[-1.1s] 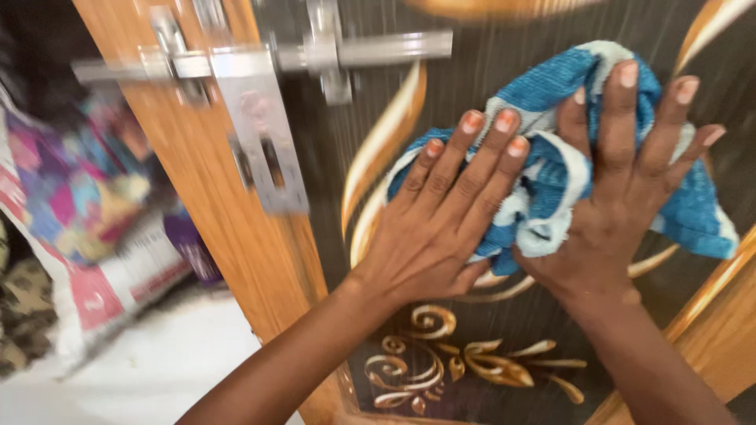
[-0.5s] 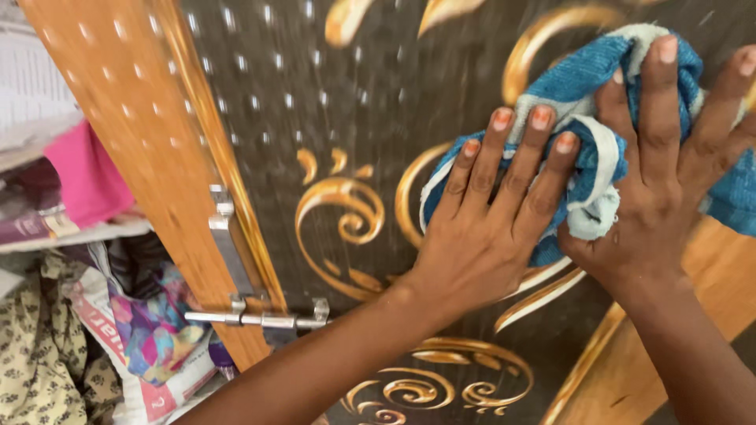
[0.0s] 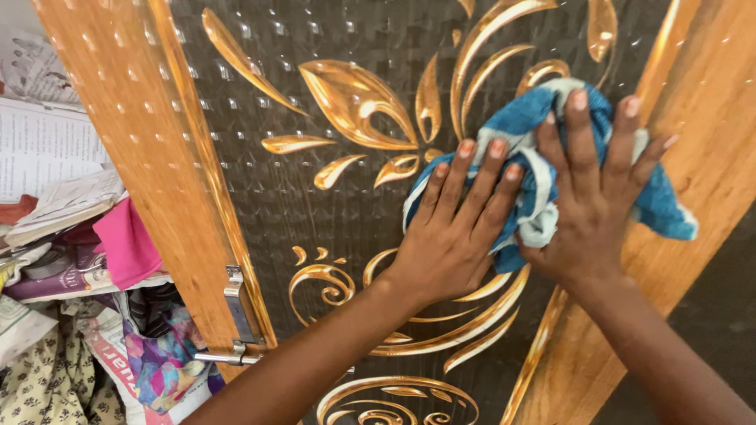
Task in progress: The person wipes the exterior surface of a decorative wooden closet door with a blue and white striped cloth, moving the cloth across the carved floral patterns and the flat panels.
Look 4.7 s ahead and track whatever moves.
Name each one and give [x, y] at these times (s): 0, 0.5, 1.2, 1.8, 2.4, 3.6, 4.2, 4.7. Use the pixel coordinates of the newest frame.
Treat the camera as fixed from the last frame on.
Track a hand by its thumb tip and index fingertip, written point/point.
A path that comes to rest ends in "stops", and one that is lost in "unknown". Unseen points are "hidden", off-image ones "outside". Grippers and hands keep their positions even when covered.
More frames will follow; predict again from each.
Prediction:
blue and white striped cloth: [537, 177] [531, 218] [523, 175] [372, 198] [263, 276] [247, 312] [206, 356] outside
wooden door with gold floral panel: [384, 236] [384, 236] [384, 236] [384, 236] [384, 236] [466, 257] [457, 263] [446, 287]
left hand: [490, 224]/[510, 166] [483, 265]/[511, 209] [484, 242]/[522, 161] [343, 252]/[355, 185] [229, 322]/[230, 259] [219, 348]/[212, 300] [155, 303]/[128, 272] outside/[5, 393]
right hand: [512, 194]/[544, 120] [499, 240]/[527, 166] [492, 201]/[538, 120] [351, 222]/[384, 147] [260, 303]/[286, 244] [255, 317]/[272, 293] [207, 358]/[225, 334] outside

